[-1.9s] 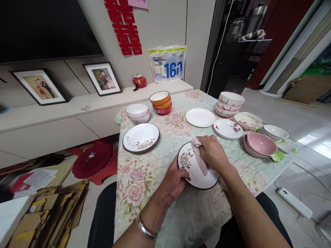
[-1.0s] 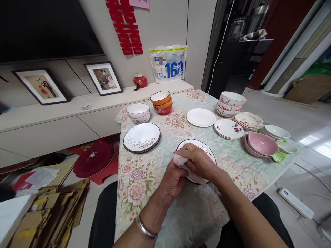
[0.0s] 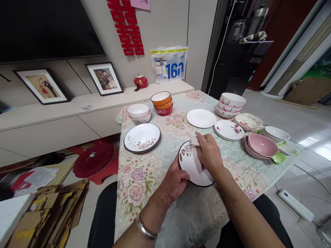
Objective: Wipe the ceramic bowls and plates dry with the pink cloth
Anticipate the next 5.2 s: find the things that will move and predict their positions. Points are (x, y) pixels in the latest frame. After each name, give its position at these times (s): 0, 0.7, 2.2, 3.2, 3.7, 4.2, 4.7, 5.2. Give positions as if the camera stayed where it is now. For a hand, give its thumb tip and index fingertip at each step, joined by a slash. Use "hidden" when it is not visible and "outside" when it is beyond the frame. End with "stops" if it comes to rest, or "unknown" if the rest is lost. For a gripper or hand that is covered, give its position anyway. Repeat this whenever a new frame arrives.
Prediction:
white floral plate with dark rim: (197, 163) (196, 163) (193, 160) (196, 162) (186, 152) (186, 148) (195, 152) (193, 158)
pink cloth: (196, 149) (193, 149) (204, 163) (188, 163) (176, 157) (189, 150) (221, 157) (209, 139)
left hand: (191, 179)/(190, 151) (190, 179)/(189, 152) (188, 175)/(187, 151) (188, 175)/(189, 154) (174, 158)/(177, 148) (173, 153)/(178, 144) (182, 156)/(181, 145) (186, 160)/(183, 149)
right hand: (198, 145)/(194, 134) (196, 148)/(189, 138) (202, 155)/(196, 154) (188, 154)/(183, 152) (183, 170)/(174, 153) (192, 156)/(187, 148) (208, 144)/(203, 137) (210, 135)/(206, 135)

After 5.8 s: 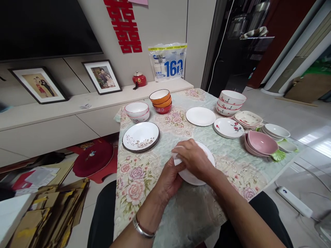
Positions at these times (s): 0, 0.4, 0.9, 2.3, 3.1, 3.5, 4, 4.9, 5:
white floral plate with dark rim: (195, 163) (195, 163) (196, 163) (194, 164) (196, 167) (196, 168) (191, 162) (197, 169) (196, 166)
pink cloth: (176, 157) (188, 141) (172, 157) (196, 140) (195, 141) (178, 159) (198, 142) stops
left hand: (190, 164)/(186, 155) (190, 163)/(187, 151) (192, 167)/(188, 156) (192, 167)/(184, 149) (194, 169)/(188, 149) (194, 171)/(189, 159) (190, 163)/(181, 148) (193, 167)/(187, 150) (190, 164)/(184, 150)
right hand: (179, 153)/(174, 152) (192, 140)/(188, 138) (174, 156)/(171, 155) (198, 140)/(196, 139) (197, 140)/(195, 140) (180, 154)/(175, 154) (200, 140)/(200, 143) stops

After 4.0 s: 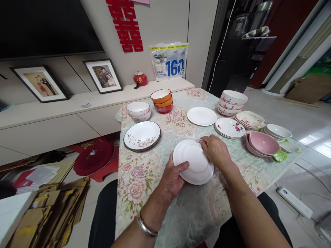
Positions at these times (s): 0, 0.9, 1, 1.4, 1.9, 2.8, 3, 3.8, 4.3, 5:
white floral plate with dark rim: (193, 162) (199, 169) (197, 165) (196, 166) (198, 167) (195, 165) (198, 171) (194, 163) (198, 169) (200, 172)
pink cloth: (199, 141) (197, 142) (198, 142) (186, 147) (194, 141) (197, 141) (184, 149) (197, 142) (177, 158) (191, 146)
left hand: (191, 163)/(182, 147) (194, 167)/(188, 150) (192, 163)/(186, 149) (194, 166)/(188, 150) (195, 168)/(190, 150) (193, 166)/(185, 148) (197, 171)/(190, 153) (193, 164)/(185, 148) (197, 171)/(191, 158) (196, 170)/(192, 154)
right hand: (202, 140)/(201, 142) (201, 141)/(200, 142) (200, 141)/(200, 142) (188, 146)/(185, 145) (195, 140)/(192, 141) (198, 140)/(197, 142) (186, 148)/(184, 148) (199, 140)/(199, 142) (180, 155)/(176, 155) (193, 144)/(191, 146)

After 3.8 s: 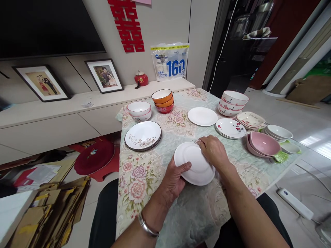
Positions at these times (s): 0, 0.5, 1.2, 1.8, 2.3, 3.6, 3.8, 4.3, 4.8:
white floral plate with dark rim: (194, 163) (199, 169) stops
pink cloth: (198, 142) (178, 158) (191, 146) (181, 152) (196, 143) (188, 146) (192, 144) (194, 145) (179, 157)
left hand: (193, 164)/(186, 148) (197, 171)/(192, 158) (197, 170)/(193, 154) (197, 170)/(190, 154) (197, 172)/(192, 151) (197, 171)/(192, 153) (197, 172)/(193, 153) (196, 166)/(190, 153) (197, 170)/(190, 154)
right hand: (199, 140)/(199, 142) (181, 155)/(176, 155) (193, 144)/(192, 146) (183, 151)/(180, 150) (197, 141)/(196, 143) (190, 147)/(185, 147) (193, 143)/(191, 144) (196, 143)/(195, 145) (182, 155)/(178, 155)

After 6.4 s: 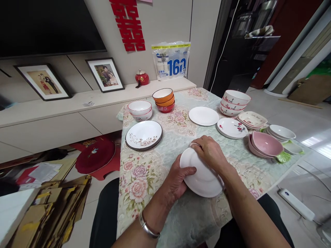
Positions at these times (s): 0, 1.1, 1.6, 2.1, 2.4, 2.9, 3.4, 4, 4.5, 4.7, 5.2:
white floral plate with dark rim: (202, 172) (203, 173) (203, 174) (203, 175) (204, 182) (206, 174) (205, 177) (195, 163) (199, 168) (199, 168) (197, 162)
pink cloth: (192, 145) (192, 144) (195, 143) (197, 143) (182, 156) (203, 141) (182, 156) (199, 138) (180, 152) (197, 140) (197, 138)
left hand: (197, 171)/(191, 152) (199, 169)/(194, 152) (200, 170)/(196, 154) (201, 169)/(195, 154) (203, 176)/(200, 161) (206, 175)/(202, 157) (206, 177)/(202, 163) (193, 160)/(186, 148) (198, 164)/(193, 153) (196, 165)/(193, 151) (193, 160)/(186, 147)
right hand: (194, 144)/(192, 145) (193, 143)/(192, 146) (193, 144)/(191, 147) (196, 143)/(193, 145) (183, 153)/(182, 156) (199, 140)/(200, 145) (181, 154)/(181, 157) (198, 137)/(197, 139) (181, 149)/(178, 149) (194, 140)/(192, 142) (196, 138)/(194, 135)

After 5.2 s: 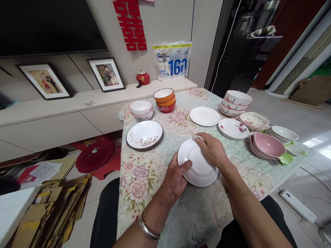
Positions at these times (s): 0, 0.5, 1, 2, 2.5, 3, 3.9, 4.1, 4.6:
white floral plate with dark rim: (198, 163) (197, 164) (189, 159) (190, 159) (190, 159) (189, 159) (192, 160) (193, 163) (193, 162)
pink cloth: (198, 138) (189, 144) (184, 153) (196, 169) (193, 166) (193, 165) (197, 161) (203, 168) (207, 169)
left hand: (194, 161)/(187, 147) (193, 161)/(187, 148) (182, 154)/(179, 145) (178, 152)/(179, 145) (179, 152)/(180, 146) (182, 155)/(179, 145) (182, 153)/(179, 146) (183, 153)/(182, 148) (182, 153)/(183, 150)
right hand: (197, 138)/(195, 136) (189, 144)/(186, 140) (186, 153)/(185, 153) (189, 154)/(187, 154) (189, 153)/(186, 153) (190, 151)/(187, 149) (195, 148)/(191, 146) (195, 153)/(191, 151) (197, 155)/(193, 153)

